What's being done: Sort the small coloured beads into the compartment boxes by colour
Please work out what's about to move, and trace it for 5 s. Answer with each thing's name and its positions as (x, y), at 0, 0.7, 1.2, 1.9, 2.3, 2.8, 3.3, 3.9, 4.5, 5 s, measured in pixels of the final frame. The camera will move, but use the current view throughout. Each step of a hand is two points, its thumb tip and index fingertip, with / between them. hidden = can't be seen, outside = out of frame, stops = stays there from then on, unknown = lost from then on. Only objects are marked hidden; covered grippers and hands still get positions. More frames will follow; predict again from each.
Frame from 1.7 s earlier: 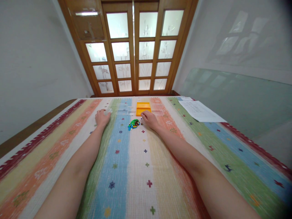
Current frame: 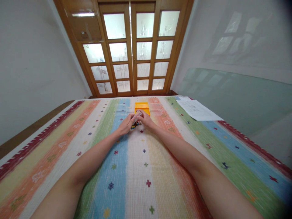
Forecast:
clear plastic hinged box: (136, 116) (136, 115) (133, 114) (127, 118) (130, 114) (131, 115) (107, 112) (110, 109) stops
left hand: (135, 118)/(137, 117) (134, 119)/(136, 113) (128, 115)/(130, 109) (123, 110)/(123, 109) (127, 115)/(128, 113) (130, 118)/(130, 118) (104, 113)/(104, 113) (113, 116)/(113, 113) (114, 117)/(113, 114) (115, 117)/(115, 114)
right hand: (136, 117)/(136, 112) (135, 118)/(136, 107) (133, 119)/(134, 108) (132, 124)/(131, 115) (135, 117)/(137, 111) (136, 118)/(136, 109) (140, 115)/(140, 108) (145, 112)/(144, 110) (151, 113)/(151, 113) (152, 116)/(151, 115)

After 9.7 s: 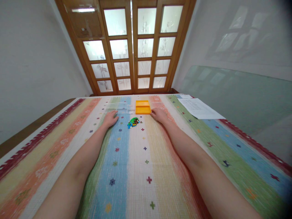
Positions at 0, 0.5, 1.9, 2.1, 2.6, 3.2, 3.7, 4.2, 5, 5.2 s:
left hand: (118, 117)/(118, 112) (117, 117)/(118, 111) (117, 117)/(117, 112) (117, 117)/(117, 112) (117, 116)/(118, 112) (117, 116)/(118, 112) (117, 117)/(118, 112) (117, 116)/(117, 111) (134, 123)/(136, 118) (138, 128)/(140, 121)

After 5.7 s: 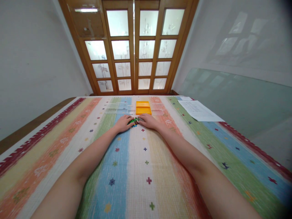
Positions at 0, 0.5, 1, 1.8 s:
left hand: (134, 123)/(135, 119) (129, 121)/(130, 120) (130, 120)/(132, 119) (126, 118)/(130, 118)
right hand: (138, 122)/(137, 120) (137, 122)/(137, 121) (135, 125)/(132, 122) (130, 130)/(127, 127)

